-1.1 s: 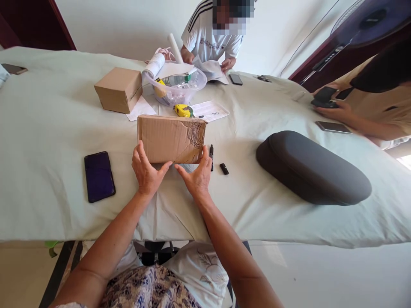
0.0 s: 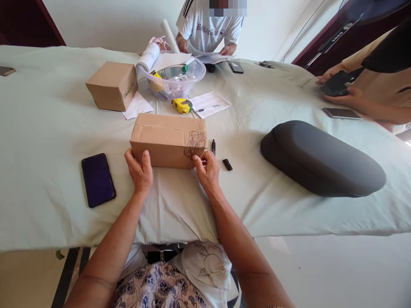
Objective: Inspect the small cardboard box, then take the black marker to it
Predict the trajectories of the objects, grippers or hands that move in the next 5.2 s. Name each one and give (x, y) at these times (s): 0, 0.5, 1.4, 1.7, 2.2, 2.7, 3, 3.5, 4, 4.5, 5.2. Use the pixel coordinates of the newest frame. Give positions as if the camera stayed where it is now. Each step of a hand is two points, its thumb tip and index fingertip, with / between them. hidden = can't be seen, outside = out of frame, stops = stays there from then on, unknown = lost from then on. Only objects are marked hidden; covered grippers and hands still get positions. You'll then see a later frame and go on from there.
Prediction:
cardboard box with black scribbles: (169, 141) (169, 146) (173, 143) (166, 145) (163, 139) (181, 134) (177, 131) (173, 135) (163, 137) (170, 145) (169, 136)
left hand: (145, 152)/(137, 151) (133, 150)/(134, 158) (172, 161)/(135, 144) (146, 154)/(127, 139) (137, 152)/(123, 136) (138, 154)/(138, 152) (132, 152)/(136, 147) (154, 159)/(130, 140) (169, 161)/(142, 142) (148, 155)/(131, 142) (143, 158)/(140, 151)

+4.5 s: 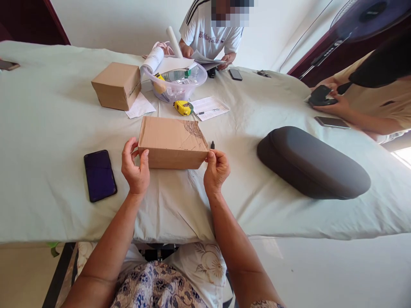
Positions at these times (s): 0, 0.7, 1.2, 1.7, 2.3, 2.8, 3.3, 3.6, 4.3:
cardboard box with black scribbles: (173, 143) (171, 135) (170, 133) (171, 138) (171, 136) (176, 143) (172, 136) stops
left hand: (151, 152)/(135, 139) (145, 156)/(142, 148) (147, 156)/(143, 151) (170, 158)/(135, 142) (164, 154)/(136, 141) (144, 151)/(140, 145) (146, 156)/(141, 151) (145, 156)/(140, 151) (149, 155)/(139, 150)
right hand: (208, 152)/(207, 153) (198, 155)/(197, 157) (197, 157)/(197, 158) (180, 159)/(201, 154) (194, 153)/(202, 151) (212, 152)/(210, 153) (193, 156)/(195, 156) stops

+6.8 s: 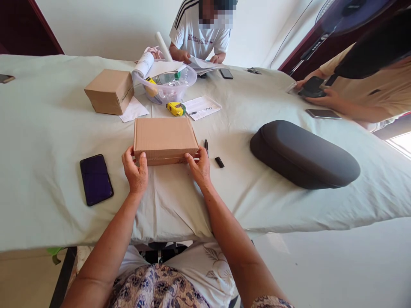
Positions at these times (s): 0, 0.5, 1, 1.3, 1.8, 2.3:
left hand: (142, 154)/(135, 148) (147, 157)/(134, 146) (141, 156)/(133, 149) (149, 158)/(129, 146) (160, 159)/(136, 146) (158, 158)/(133, 144)
right hand: (186, 153)/(192, 147) (184, 160)/(187, 156) (191, 154)/(198, 144) (189, 156)/(196, 146) (180, 158)/(197, 142) (190, 153)/(201, 142)

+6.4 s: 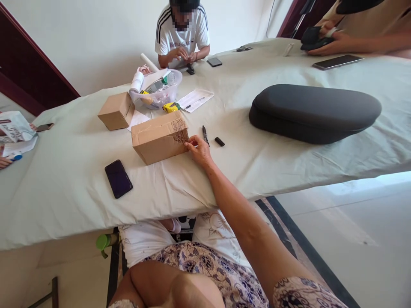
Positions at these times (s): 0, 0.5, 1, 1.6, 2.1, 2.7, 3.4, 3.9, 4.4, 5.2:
cardboard box with black scribbles: (160, 138) (160, 138) (160, 138) (163, 138) (162, 138) (159, 139) (166, 145) (155, 145) (150, 144) (163, 143)
right hand: (185, 143)/(188, 144) (185, 145)/(188, 145) (185, 145)/(188, 146) (183, 147)/(191, 148) (174, 152)/(189, 139) (183, 145)/(188, 141) (195, 141)/(195, 139) (174, 156)/(182, 158) (169, 166)/(172, 168) (186, 145)/(186, 142)

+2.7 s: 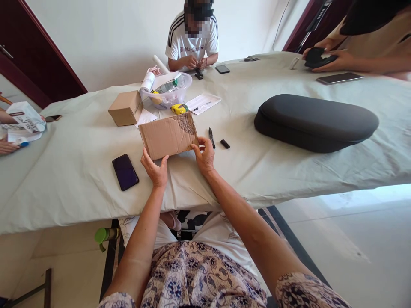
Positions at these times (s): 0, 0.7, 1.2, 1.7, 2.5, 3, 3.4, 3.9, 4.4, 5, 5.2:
cardboard box with black scribbles: (168, 136) (175, 142) (164, 141) (159, 140) (172, 140) stops
left hand: (166, 155)/(143, 147) (153, 156)/(149, 151) (158, 155)/(139, 149) (172, 157)/(156, 146) (163, 158)/(160, 148) (161, 157)/(156, 148) (162, 157)/(156, 148) (162, 156)/(157, 148) stops
right hand: (192, 143)/(196, 140) (204, 140)/(204, 138) (183, 153)/(190, 156) (176, 163)/(179, 164) (195, 143)/(194, 141) (185, 151)/(188, 136) (185, 148)/(188, 137) (181, 148)/(188, 138) (186, 146)/(188, 137) (205, 147)/(202, 146) (200, 143)/(203, 140)

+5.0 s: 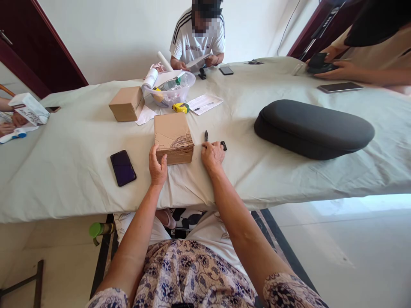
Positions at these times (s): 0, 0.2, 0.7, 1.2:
black marker: (206, 138) (207, 141) (216, 141) (191, 161)
right hand: (205, 147)/(201, 145) (199, 143)/(202, 139) (216, 143)/(215, 135) (184, 158)/(185, 154)

